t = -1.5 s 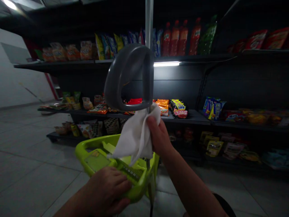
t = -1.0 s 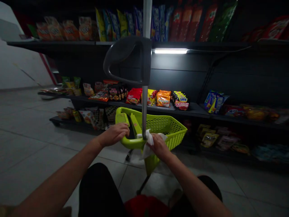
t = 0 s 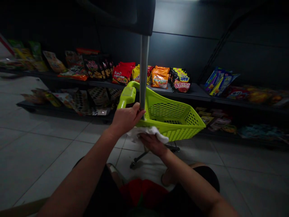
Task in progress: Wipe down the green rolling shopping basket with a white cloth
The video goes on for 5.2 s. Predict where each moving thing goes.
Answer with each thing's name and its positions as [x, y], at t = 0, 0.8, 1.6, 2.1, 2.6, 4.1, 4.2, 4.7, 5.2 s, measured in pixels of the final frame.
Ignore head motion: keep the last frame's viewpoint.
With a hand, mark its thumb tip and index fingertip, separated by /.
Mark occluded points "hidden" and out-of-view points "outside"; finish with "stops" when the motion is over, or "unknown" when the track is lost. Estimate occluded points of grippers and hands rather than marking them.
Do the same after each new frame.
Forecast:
white cloth: [148, 133] [158, 141] [150, 144] hidden hidden [135, 125] [131, 123] [190, 135] [142, 130]
left hand: [144, 111]/[137, 110] [143, 111]/[138, 106] [145, 110]/[139, 106] [145, 110]/[140, 105] [140, 110]/[134, 106] [133, 109]/[126, 107] [133, 109]/[126, 107] [133, 109]/[126, 107] [129, 108]/[122, 106]
right hand: [145, 143]/[137, 140] [157, 145]/[153, 142] [148, 147]/[145, 143] unknown

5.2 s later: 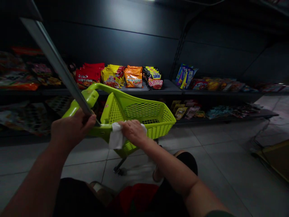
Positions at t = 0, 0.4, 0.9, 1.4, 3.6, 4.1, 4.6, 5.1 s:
green rolling shopping basket: [132, 118] [128, 120] [129, 119] [130, 117] [129, 119] [128, 117] [125, 119] [124, 119]
white cloth: [117, 136] [169, 127] [130, 133] [122, 144] [149, 139] [138, 141] [160, 126] [151, 131]
left hand: [94, 116]/[86, 115] [91, 118]/[80, 109] [117, 128]/[118, 130] [122, 129]/[123, 128] [123, 126]/[120, 128] [123, 126]/[121, 127] [122, 126]/[119, 127] [119, 126]/[116, 128]
right hand: [125, 129]/[121, 123] [173, 123]/[170, 121] [126, 141]/[119, 138] [112, 150]/[110, 145] [152, 135]/[156, 135] [135, 143]/[139, 139] [160, 125]/[162, 124] [154, 130]/[156, 128]

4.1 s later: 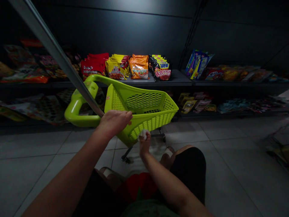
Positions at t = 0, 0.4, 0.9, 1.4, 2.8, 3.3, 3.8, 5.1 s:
green rolling shopping basket: [133, 110] [130, 112] [129, 112] [128, 111] [125, 111] [124, 112] [125, 110] [96, 122]
white cloth: [144, 134] [167, 120] [158, 125] [125, 140] hidden hidden hidden [151, 139]
left hand: [129, 119]/[126, 120] [127, 119]/[124, 120] [125, 119]/[121, 121] [125, 118]/[122, 120] [121, 120]/[119, 122] [120, 121]/[118, 123] [120, 120]/[117, 122] [126, 136]/[122, 141]
right hand: [141, 136]/[145, 132] [167, 118]/[169, 118] [160, 123]/[163, 122] [126, 142]/[126, 138] unknown

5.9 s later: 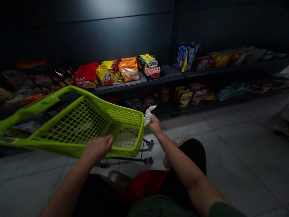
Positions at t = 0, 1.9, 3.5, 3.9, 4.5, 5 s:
green rolling shopping basket: [93, 128] [100, 125] [99, 126] [96, 126] [94, 130] [101, 136]
white cloth: [149, 115] [138, 155] hidden [149, 140] [149, 136] [143, 115]
left hand: [114, 138]/[112, 143] [138, 136]/[138, 129] [139, 133]/[139, 128] [140, 136]/[140, 131] [140, 151]/[142, 137] [148, 163]/[152, 146]
right hand: [147, 121]/[145, 115] [138, 147]/[139, 143] unknown

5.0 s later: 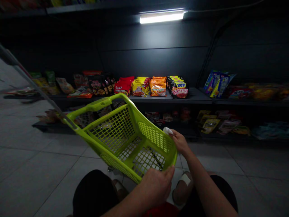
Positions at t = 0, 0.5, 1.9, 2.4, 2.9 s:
green rolling shopping basket: [129, 140] [144, 141] [155, 137] [153, 135] [153, 135]
white cloth: [168, 131] [172, 140] hidden [138, 132] [139, 137]
left hand: [168, 186]/[174, 167] [160, 204]/[172, 190] [145, 116]/[147, 109] [141, 112]/[142, 107] [142, 113]/[146, 112]
right hand: [169, 134]/[166, 131] [179, 149]/[170, 138] unknown

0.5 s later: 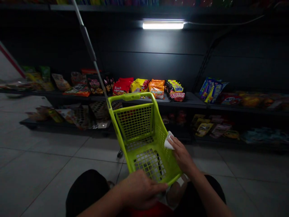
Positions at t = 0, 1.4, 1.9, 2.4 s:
green rolling shopping basket: [142, 142] [153, 138] [151, 136] [151, 135]
white cloth: [169, 141] hidden [136, 133] [136, 137]
left hand: [157, 202]/[168, 188] [144, 117]/[146, 111] [141, 113]/[142, 108] [142, 114]/[145, 113]

